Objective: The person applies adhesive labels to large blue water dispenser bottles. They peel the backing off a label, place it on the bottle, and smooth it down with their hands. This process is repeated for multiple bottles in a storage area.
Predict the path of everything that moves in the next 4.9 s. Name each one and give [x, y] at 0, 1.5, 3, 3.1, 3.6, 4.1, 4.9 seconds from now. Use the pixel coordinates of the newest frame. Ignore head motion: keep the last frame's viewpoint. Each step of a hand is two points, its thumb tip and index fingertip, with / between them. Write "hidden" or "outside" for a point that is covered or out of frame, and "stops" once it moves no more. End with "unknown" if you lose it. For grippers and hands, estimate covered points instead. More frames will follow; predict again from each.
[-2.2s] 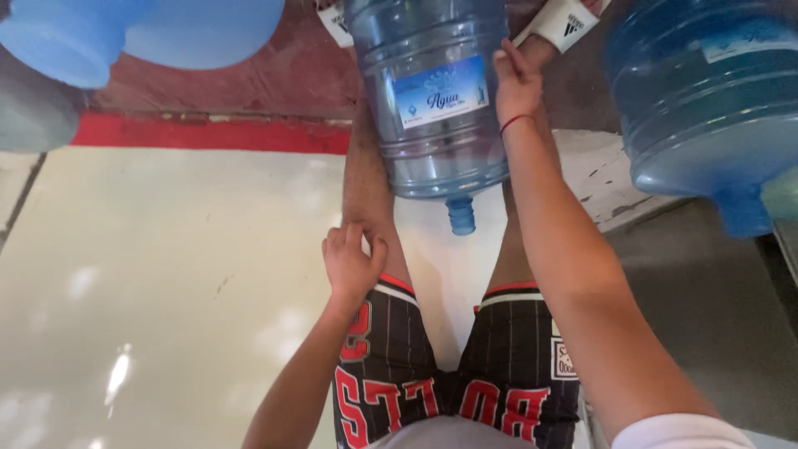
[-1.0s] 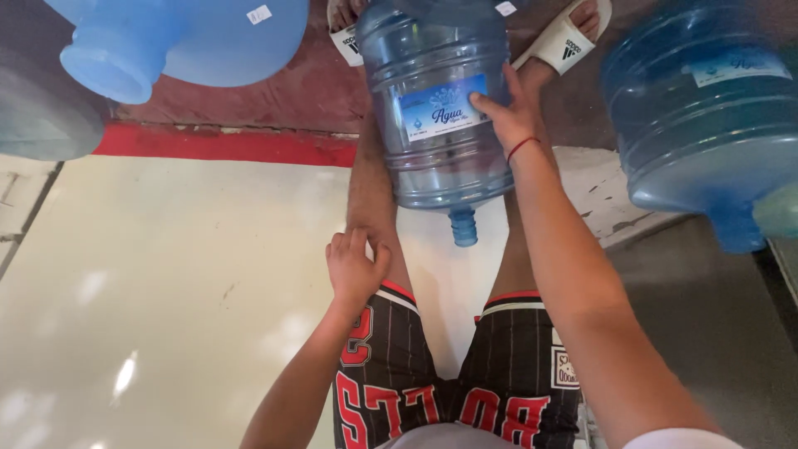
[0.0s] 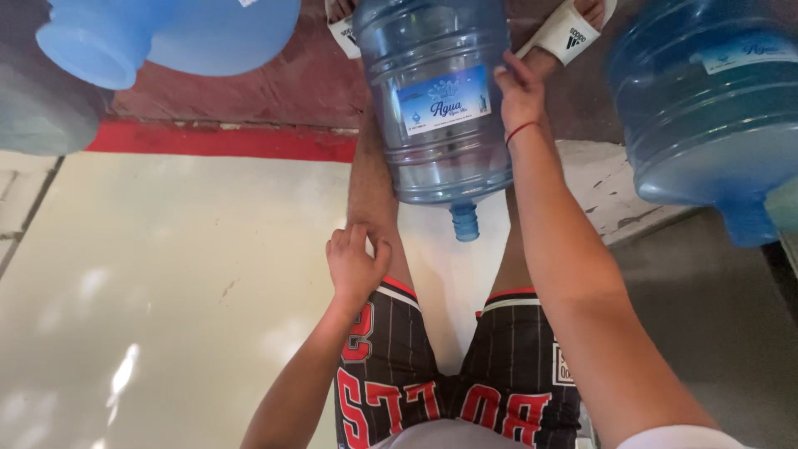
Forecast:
blue water bottle with Agua label: [438, 105] [440, 100] [496, 72] [551, 68] [660, 57] [615, 135] [645, 114]
crumpled white label backing: hidden hidden [344, 226] [355, 225] [403, 261] hidden hidden
left hand: [378, 241]/[370, 238] [375, 240]/[368, 236] [361, 222]/[350, 217] [373, 226]/[365, 222] [432, 262]/[407, 259] [409, 189]/[418, 182] [611, 40]/outside
right hand: [489, 64]/[504, 48] [375, 151]/[382, 92] [472, 192]/[482, 191] [503, 182]/[507, 184] [615, 119]/[584, 134] [597, 179]/[573, 182] [614, 166]/[594, 166]

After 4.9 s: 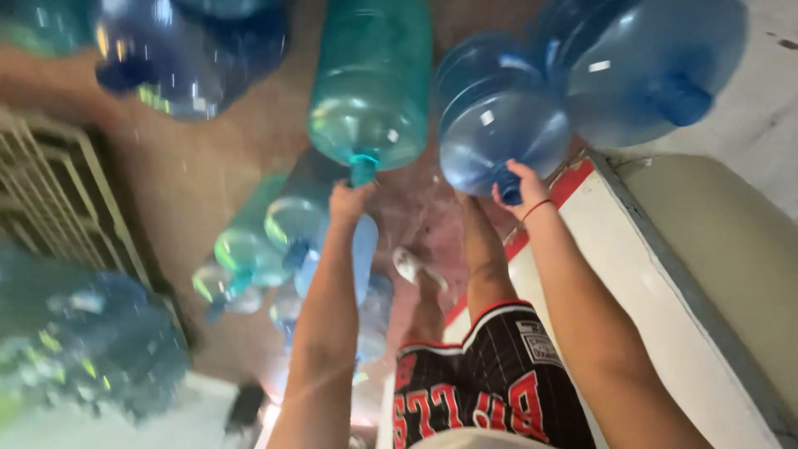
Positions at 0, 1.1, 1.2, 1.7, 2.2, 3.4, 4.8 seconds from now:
blue water bottle with Agua label: [499, 117] [493, 107] [498, 108] [498, 96] [503, 53] stops
green water bottle: [370, 85] [367, 127] [374, 124] [370, 148] [388, 244] [299, 435] [299, 435]
left hand: [374, 187]/[355, 186] [393, 211]/[361, 211] [393, 209]/[365, 206] [403, 231]/[399, 229] [430, 288]/[421, 283] [361, 391]/[361, 366] [399, 380]/[403, 371]
right hand: [504, 162]/[506, 171] [522, 134]/[518, 150] [525, 133]/[520, 151] [534, 113]/[524, 133] [528, 140]/[532, 125] [392, 356]/[392, 353] [386, 279]/[393, 290]

